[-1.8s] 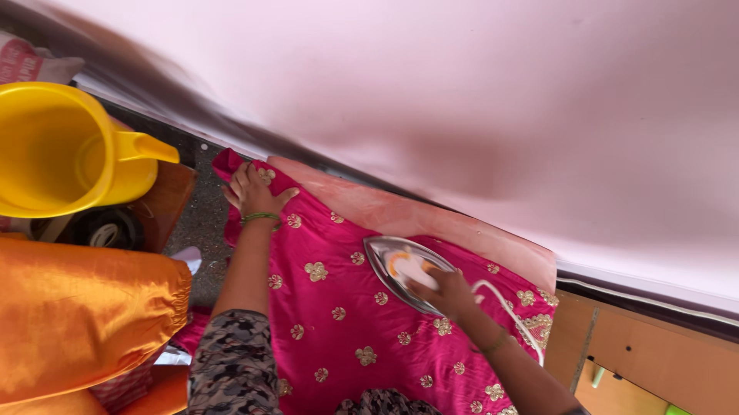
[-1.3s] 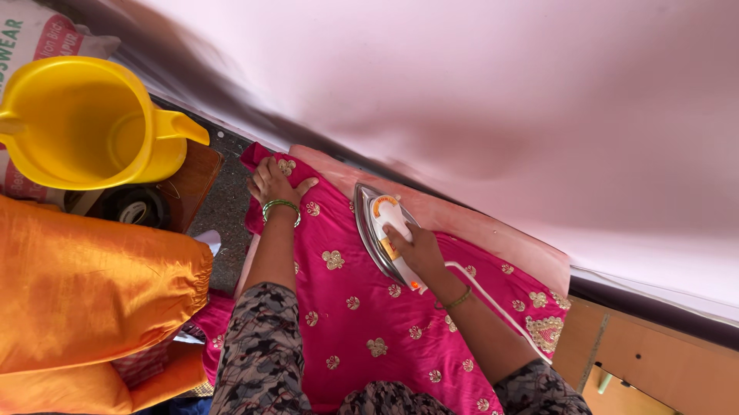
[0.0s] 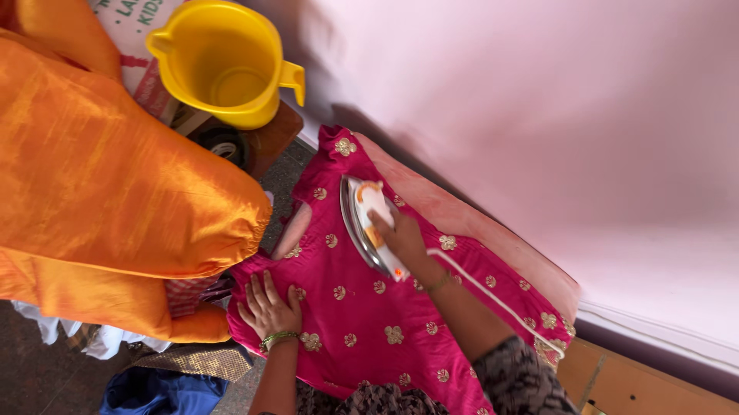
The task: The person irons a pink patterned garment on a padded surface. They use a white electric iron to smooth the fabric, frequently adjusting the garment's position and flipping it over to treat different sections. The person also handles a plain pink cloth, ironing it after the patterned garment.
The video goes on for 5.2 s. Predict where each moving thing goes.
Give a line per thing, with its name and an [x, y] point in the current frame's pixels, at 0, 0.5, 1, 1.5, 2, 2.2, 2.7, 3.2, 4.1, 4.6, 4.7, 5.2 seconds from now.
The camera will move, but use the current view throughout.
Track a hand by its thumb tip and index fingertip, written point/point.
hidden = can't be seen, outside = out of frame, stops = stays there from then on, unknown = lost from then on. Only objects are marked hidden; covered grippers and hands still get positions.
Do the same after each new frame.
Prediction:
white electric iron: [371, 225] [354, 205] [404, 244] [395, 198] [427, 300] [442, 340] [447, 362] [473, 294] outside outside outside outside
pink garment with gold embroidery: [387, 300] [387, 300] [387, 300] [387, 300] [377, 291] [378, 283] [380, 284] [372, 295] [369, 285] [348, 267] [353, 269] [368, 299]
left hand: [292, 285]/[263, 270] [292, 284]/[263, 270] [291, 285]/[262, 269] [293, 286]/[265, 270] [296, 285]/[268, 268] [298, 281]/[270, 265] [299, 283]/[270, 268] [295, 288]/[267, 274] [256, 307]/[230, 300] [322, 326]/[293, 316] [331, 335]/[303, 320] [307, 376]/[292, 339]
right hand: [371, 215]/[382, 217] [350, 191]/[364, 195] [408, 237]/[416, 241] [397, 179]/[403, 179] [431, 295]/[439, 301] [447, 343]/[451, 346] [455, 355]/[453, 357] [493, 271]/[483, 288] outside outside outside outside

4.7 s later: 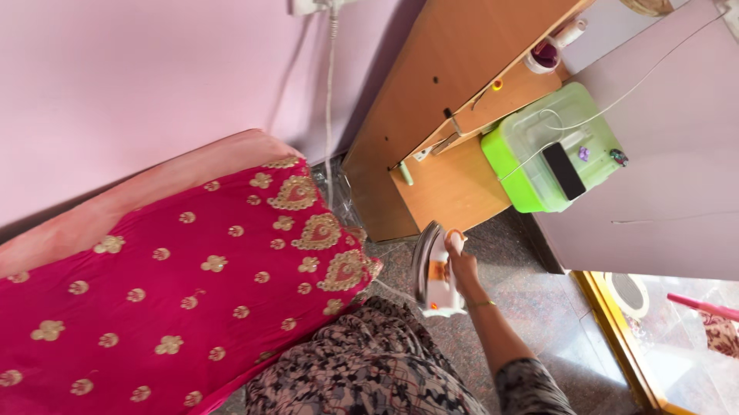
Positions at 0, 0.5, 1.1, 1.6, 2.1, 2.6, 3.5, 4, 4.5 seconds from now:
white electric iron: [439, 270] [464, 215] [455, 223] stops
pink garment with gold embroidery: [162, 294] [185, 303] [149, 298] [102, 327] [116, 397] [154, 390] [188, 256] [190, 261] [173, 265]
left hand: [103, 387]/[96, 395] outside [24, 393]/[17, 377] outside outside outside [85, 379]/[30, 412] [37, 391]/[25, 398] outside
right hand: [447, 240]/[449, 259] [484, 182]/[480, 187] [314, 279]/[327, 234] [331, 283]/[324, 268] [498, 284]/[487, 269] [463, 183]/[460, 174] [363, 258]/[384, 257] [368, 260]/[364, 254] [362, 270]/[366, 272]

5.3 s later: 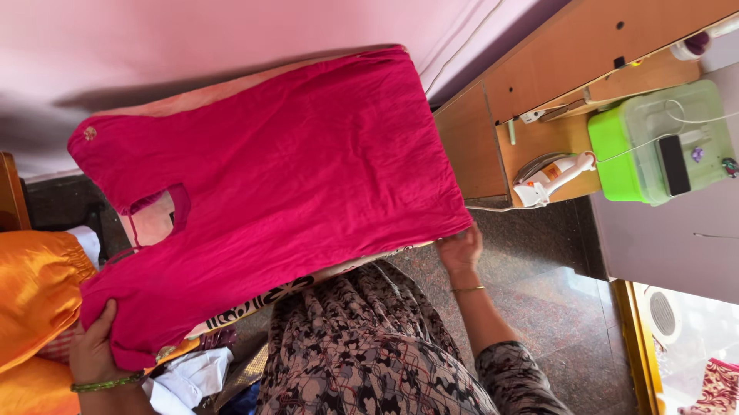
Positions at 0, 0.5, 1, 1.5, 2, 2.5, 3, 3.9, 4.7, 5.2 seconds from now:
white electric iron: [551, 179] [551, 179] [551, 179] [551, 179] [551, 179] [551, 179] [568, 177] [496, 211] [252, 216] [245, 212]
pink garment with gold embroidery: [283, 190] [268, 153] [270, 120] [305, 196] [302, 197] [285, 200] [285, 200] [291, 196] [321, 167] [296, 163]
left hand: [105, 301]/[115, 290] [35, 217]/[47, 208] outside [165, 319]/[151, 327] [163, 336]/[170, 335] [196, 359]/[202, 353] [221, 318]/[227, 313] [146, 303]/[135, 296] [137, 195]/[138, 180] [110, 187]/[131, 198]
right hand: [463, 222]/[455, 212] [494, 148]/[491, 149] [550, 132]/[583, 103] [467, 233]/[491, 214] [462, 250]/[463, 248] [533, 231]/[536, 243] [580, 158]/[575, 163] [502, 204]/[506, 209] [255, 209]/[272, 201] [252, 207]/[267, 200]

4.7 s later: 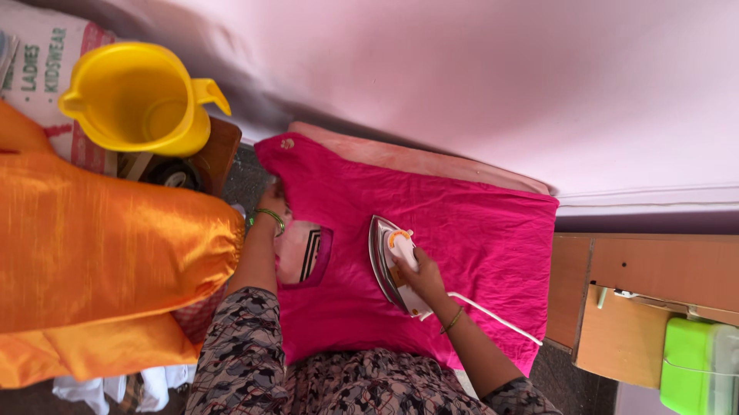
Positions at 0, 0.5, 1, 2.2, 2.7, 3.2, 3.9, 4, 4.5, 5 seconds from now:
white electric iron: [397, 265] [392, 260] [391, 260] [325, 205] [390, 244] [327, 197] [275, 197] [265, 201] [328, 228] [416, 291]
pink garment with gold embroidery: [433, 236] [417, 226] [420, 233] [363, 252] stops
left hand: [284, 193]/[289, 180] [273, 180]/[275, 192] [267, 214]/[283, 220] [294, 251]/[270, 246] [326, 292]/[312, 265] stops
right hand: [397, 259]/[407, 256] [395, 255]/[403, 253] [393, 254]/[403, 255] [314, 200]/[330, 182] [397, 245]/[407, 225] [340, 205]/[349, 182] [273, 206]/[289, 183] [262, 207]/[280, 183] [332, 231]/[337, 205] [425, 287]/[432, 284]

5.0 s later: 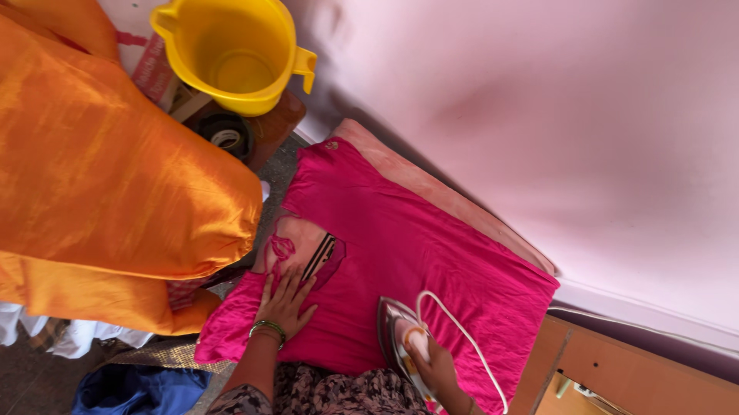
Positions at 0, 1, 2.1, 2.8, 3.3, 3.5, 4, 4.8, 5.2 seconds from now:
white electric iron: [410, 349] [405, 294] [428, 232] outside [459, 280] [464, 260] [436, 363] [421, 237] [412, 200]
pink garment with gold embroidery: [393, 271] [393, 271] [393, 271] [393, 271] [393, 271] [393, 271] [393, 271] [398, 295] [383, 282]
left hand: [315, 306]/[312, 274] [319, 314]/[316, 282] [318, 314]/[317, 281] [320, 315]/[318, 281] [319, 315]/[318, 281] [319, 315]/[317, 281] [347, 272]/[358, 252] [376, 165]/[369, 157] [375, 174]/[372, 158]
right hand: [410, 343]/[414, 341] [408, 274]/[411, 285] [436, 209]/[436, 224] [457, 400]/[457, 395] [470, 260]/[466, 270] [476, 239]/[471, 255] [441, 349]/[436, 360] [417, 236]/[426, 241] [411, 185]/[416, 197]

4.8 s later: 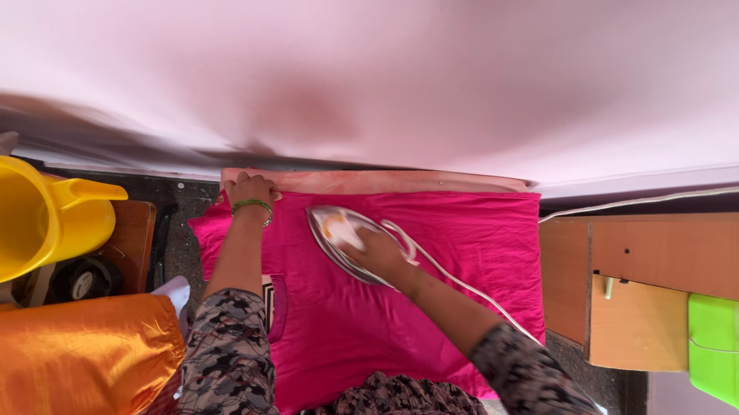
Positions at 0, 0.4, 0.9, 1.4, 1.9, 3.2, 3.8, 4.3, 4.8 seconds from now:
white electric iron: [349, 243] [316, 219] [405, 296] [397, 279] [477, 251] [433, 238] [436, 326] [438, 255] [440, 243]
left hand: [280, 195]/[271, 191] [270, 215]/[257, 203] [325, 251]/[304, 229] [342, 263]/[329, 237] [342, 264]/[331, 238] [350, 272]/[332, 239] unknown
right hand: [341, 248]/[359, 241] [299, 211]/[322, 210] [395, 290]/[409, 290] [390, 263]/[395, 279] [490, 224]/[489, 240] [433, 212]/[436, 235] [438, 332]/[451, 320] [444, 247]/[453, 248] [443, 236]/[453, 235]

